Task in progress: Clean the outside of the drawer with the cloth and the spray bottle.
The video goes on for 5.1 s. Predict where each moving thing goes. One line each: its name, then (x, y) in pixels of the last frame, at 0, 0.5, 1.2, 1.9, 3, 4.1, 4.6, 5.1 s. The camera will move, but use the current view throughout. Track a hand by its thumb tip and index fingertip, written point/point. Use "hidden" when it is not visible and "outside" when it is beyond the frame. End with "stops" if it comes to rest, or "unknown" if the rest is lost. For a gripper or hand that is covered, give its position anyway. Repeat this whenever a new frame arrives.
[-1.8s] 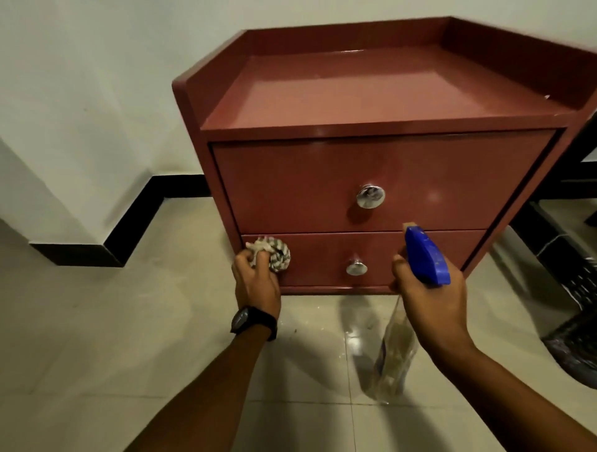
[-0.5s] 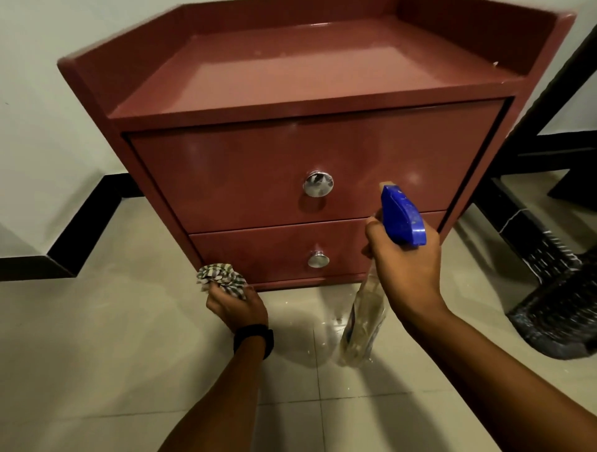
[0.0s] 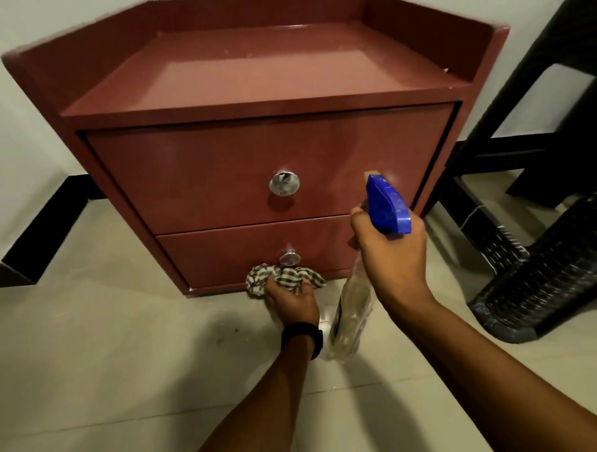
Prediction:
checkered cleaning cloth: (284, 278) (371, 267) (434, 206) (478, 134) (174, 150) (200, 282) (291, 270) (381, 258)
clear spray bottle with blue trigger head: (362, 267) (467, 273) (523, 268) (529, 270) (360, 265) (339, 284) (400, 271) (458, 274)
left hand: (308, 278)/(273, 273) (376, 266)/(358, 270) (434, 197)/(409, 213) (469, 113)/(435, 137) (172, 138)/(150, 143) (202, 293)/(193, 290) unknown
right hand: (357, 209)/(358, 211) (461, 211)/(462, 217) (520, 197)/(519, 206) (523, 196)/(525, 198) (346, 197)/(345, 197) (326, 231)/(325, 227) (389, 225)/(396, 221) (439, 213)/(442, 212)

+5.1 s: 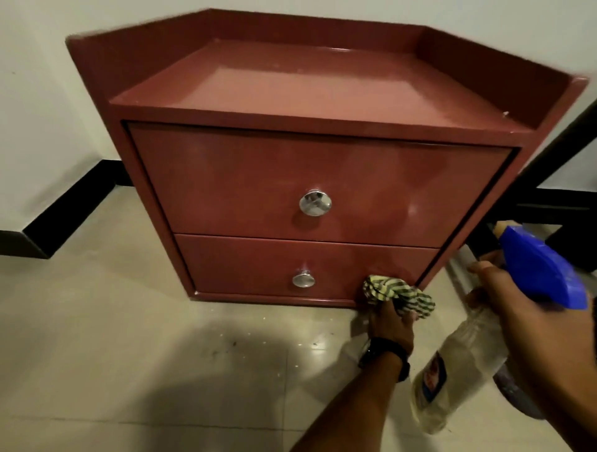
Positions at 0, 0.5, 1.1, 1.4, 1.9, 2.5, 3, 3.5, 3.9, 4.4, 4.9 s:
checkered cleaning cloth: (398, 294) (438, 247) (430, 156) (267, 158) (290, 220) (332, 183) (311, 164) (333, 222) (270, 237) (203, 294) (121, 115)
clear spray bottle with blue trigger head: (487, 331) (535, 347) (529, 345) (481, 330) (456, 335) (439, 338) (430, 340) (428, 347) (426, 347) (383, 340) (373, 315)
left hand: (417, 314)/(400, 304) (450, 263)/(434, 254) (431, 159)/(415, 150) (259, 176)/(246, 179) (275, 250)/(275, 236) (356, 209)/(359, 209) (306, 186)/(310, 174) (338, 235)/(337, 230) (264, 252)/(261, 250) (193, 292)/(200, 284) (112, 135)/(104, 122)
right hand: (473, 261)/(477, 260) (519, 275)/(523, 272) (518, 266)/(522, 274) (474, 252)/(474, 242) (447, 261)/(446, 253) (432, 266)/(439, 260) (425, 269)/(427, 263) (426, 278)/(429, 276) (422, 282)/(424, 278) (375, 284)/(379, 276) (365, 249)/(369, 244)

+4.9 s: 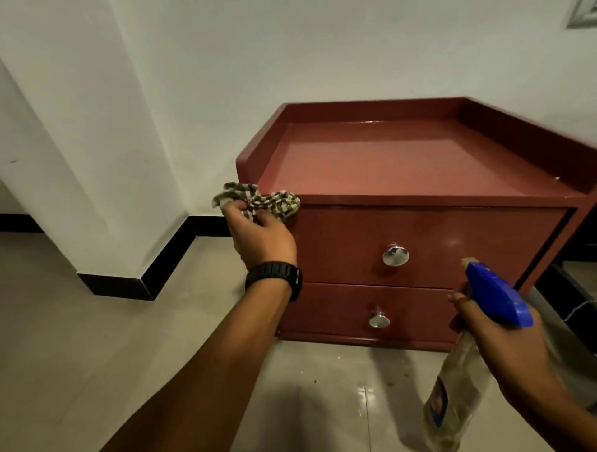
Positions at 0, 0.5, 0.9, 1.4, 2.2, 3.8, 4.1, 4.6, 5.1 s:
checkered cleaning cloth: (258, 201) (255, 147) (266, 157) (256, 237) (267, 208) (327, 153) (351, 171) (371, 170) (326, 163)
clear spray bottle with blue trigger head: (469, 352) (480, 352) (479, 351) (475, 356) (483, 336) (523, 324) outside outside (544, 75)
left hand: (253, 215)/(247, 206) (247, 144)/(242, 135) (257, 139)/(251, 140) (259, 253)/(250, 243) (266, 220)/(255, 211) (325, 148)/(317, 139) (353, 173)/(347, 162) (372, 170)/(364, 157) (327, 168)/(319, 159)
right hand: (453, 297)/(458, 293) (462, 295)/(471, 291) (461, 291)/(466, 286) (459, 295)/(462, 293) (472, 274)/(476, 273) (496, 261)/(496, 277) outside (554, 76)/(568, 59) (510, 47)/(515, 40)

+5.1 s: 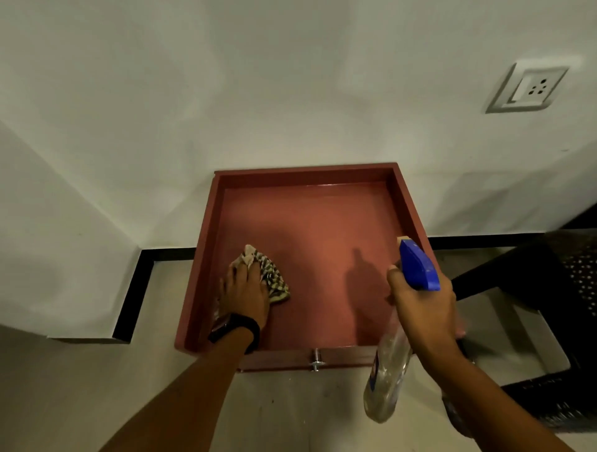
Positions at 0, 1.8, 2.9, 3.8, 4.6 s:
checkered cleaning cloth: (260, 273) (382, 212) (253, 308) (298, 307) outside
clear spray bottle with blue trigger head: (399, 331) (466, 269) (432, 333) outside outside
left hand: (260, 285)/(254, 265) (383, 218)/(384, 203) (247, 322)/(241, 298) (302, 319)/(299, 305) outside
right hand: (390, 267)/(393, 269) (451, 214)/(453, 218) (411, 256)/(415, 258) outside outside

